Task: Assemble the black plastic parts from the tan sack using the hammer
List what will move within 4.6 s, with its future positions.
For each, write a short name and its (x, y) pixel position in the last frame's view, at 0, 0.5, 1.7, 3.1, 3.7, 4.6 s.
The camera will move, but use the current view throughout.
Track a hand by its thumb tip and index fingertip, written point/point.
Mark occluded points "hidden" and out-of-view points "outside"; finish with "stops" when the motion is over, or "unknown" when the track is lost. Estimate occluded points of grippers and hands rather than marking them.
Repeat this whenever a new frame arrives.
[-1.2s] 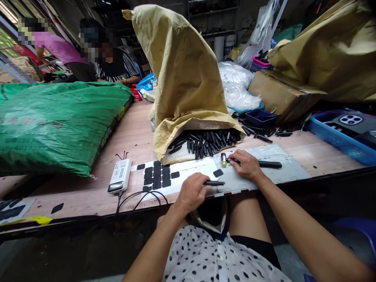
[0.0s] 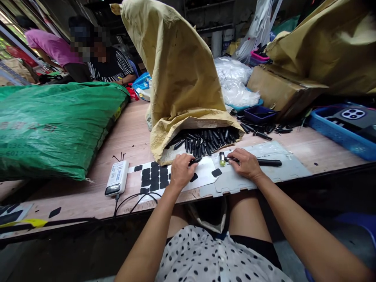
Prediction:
black plastic pen-shaped part: (194, 161) (198, 169) (198, 170) hidden hidden hidden
black plastic pen-shaped part: (179, 144) (179, 144) (179, 144) (179, 144) (179, 143) (203, 170)
left hand: (195, 163)/(194, 160) (201, 172)/(200, 168) (201, 173)/(200, 168) (219, 225)/(219, 219) (179, 147)/(177, 146) (202, 173)/(201, 169)
right hand: (231, 160)/(228, 159) (229, 159)/(225, 158) (226, 162)/(220, 159) (227, 163)/(225, 161) (227, 163)/(225, 161) (226, 162)/(220, 157)

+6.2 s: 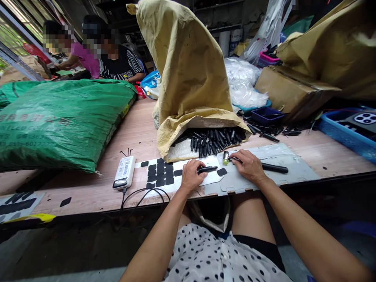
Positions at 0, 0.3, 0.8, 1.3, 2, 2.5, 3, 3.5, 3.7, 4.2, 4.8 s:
small hammer with black handle and yellow tip: (256, 164) (257, 164) (256, 164) (256, 164) (257, 164) (251, 166) (239, 174) (251, 170) (254, 165) stops
black plastic pen-shaped part: (207, 169) (207, 169) (221, 214) hidden hidden hidden hidden hidden hidden hidden hidden
black plastic pen-shaped part: hidden hidden hidden (189, 143) (204, 165) (205, 169) (204, 169) (205, 169) (205, 170) (205, 170) hidden
left hand: (205, 173)/(205, 168) (205, 172)/(205, 168) (220, 220)/(220, 213) (195, 148)/(195, 149) (204, 167)/(204, 164) (206, 172)/(206, 168) (206, 172)/(205, 168) (205, 172)/(205, 168) (205, 173)/(206, 168) (204, 174)/(205, 168) (225, 220)/(222, 214)
right hand: (234, 160)/(231, 157) (234, 160)/(231, 157) (234, 160)/(232, 158) (234, 159)/(232, 158) (234, 160)/(231, 158) (230, 157)/(224, 154) (216, 166)/(210, 164) (230, 161)/(223, 158) (232, 161)/(227, 159) stops

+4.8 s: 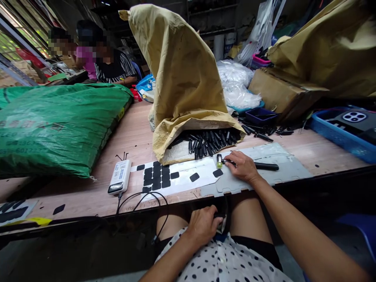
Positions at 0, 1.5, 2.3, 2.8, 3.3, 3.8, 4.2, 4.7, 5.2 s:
small hammer with black handle and yellow tip: (248, 164) (247, 166) (238, 174) (252, 165) stops
black plastic pen-shaped part: hidden hidden hidden hidden hidden hidden (186, 145) (191, 155) (201, 170)
left hand: (222, 222)/(219, 216) (202, 175)/(201, 170) (201, 174)/(201, 170) (200, 176)/(200, 170) (202, 175)/(201, 171) (221, 221)/(218, 213) (190, 145)/(190, 147) (194, 157)/(193, 154) (204, 172)/(202, 169)
right hand: (227, 162)/(225, 160) (226, 162)/(222, 160) (216, 168)/(210, 166) (231, 162)/(226, 160) (229, 162)/(227, 160) (229, 161)/(227, 160) (229, 161)/(227, 160) (229, 161)/(227, 160) (229, 160)/(225, 158)

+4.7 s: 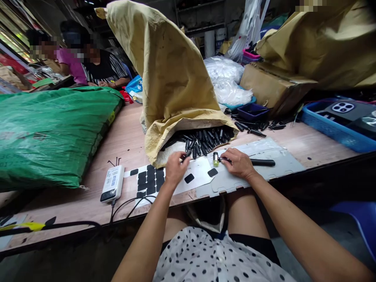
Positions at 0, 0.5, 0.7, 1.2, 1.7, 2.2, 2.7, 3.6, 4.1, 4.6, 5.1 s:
small hammer with black handle and yellow tip: (245, 161) (245, 163) (233, 170) (229, 173) (242, 166) (243, 161) (243, 161) (244, 161) (244, 161) (223, 172) (233, 169)
black plastic pen-shaped part: (185, 156) (196, 171) (195, 172) (195, 171) (196, 172) (197, 172) hidden hidden hidden hidden hidden
black plastic pen-shaped part: hidden hidden hidden hidden hidden hidden hidden (188, 159) (198, 169) (195, 169) (198, 169)
left hand: (188, 158)/(186, 156) (199, 173)/(197, 170) (198, 174)/(197, 170) (197, 174)/(198, 170) (198, 175)/(197, 171) (199, 175)/(198, 172) (216, 222)/(215, 214) (190, 163)/(188, 161) (197, 172)/(196, 168) stops
right hand: (223, 160)/(222, 159) (223, 159)/(219, 157) (214, 163)/(207, 160) (207, 168)/(201, 166) (220, 159)/(215, 157) (222, 159)/(220, 157) (222, 159)/(220, 157) (222, 159)/(221, 157) (223, 157)/(219, 155) (202, 168)/(195, 166) (212, 162)/(206, 160)

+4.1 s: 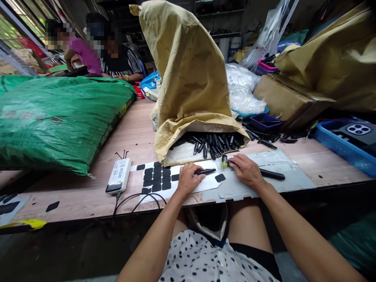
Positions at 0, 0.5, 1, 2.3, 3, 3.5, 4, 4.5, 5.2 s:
small hammer with black handle and yellow tip: (254, 170) (234, 178) (244, 177) (249, 163) (250, 163) (250, 163) (246, 167) (237, 174) (252, 163)
black plastic pen-shaped part: hidden hidden hidden hidden (194, 145) (202, 171) stops
left hand: (204, 175)/(203, 170) (203, 175)/(203, 171) (204, 175)/(203, 171) (213, 222)/(213, 220) (196, 147)/(195, 148) (204, 172)/(204, 168) (205, 175)/(204, 170) stops
right hand: (232, 163)/(228, 160) (212, 171)/(205, 168) (222, 167)/(216, 164) (230, 163)/(228, 161) (230, 163)/(228, 162) (230, 164)/(228, 162) (226, 161)/(221, 158) (214, 169)/(208, 166) (234, 164)/(230, 162)

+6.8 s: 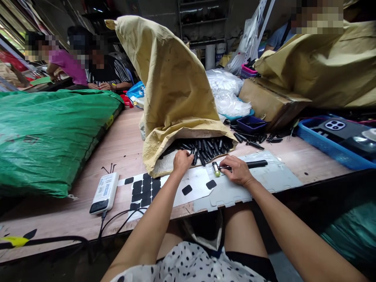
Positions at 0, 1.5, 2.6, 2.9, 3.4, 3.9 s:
small hammer with black handle and yellow tip: (241, 166) (227, 186) (243, 168) stops
black plastic pen-shaped part: (189, 154) (194, 181) (196, 181) (206, 192) hidden hidden
left hand: (191, 155)/(190, 157) (196, 184)/(195, 180) (196, 185)/(195, 181) (206, 199)/(206, 195) (214, 235)/(214, 228) (190, 161)/(187, 162)
right hand: (223, 169)/(221, 168) (205, 180)/(199, 177) (223, 169)/(221, 167) stops

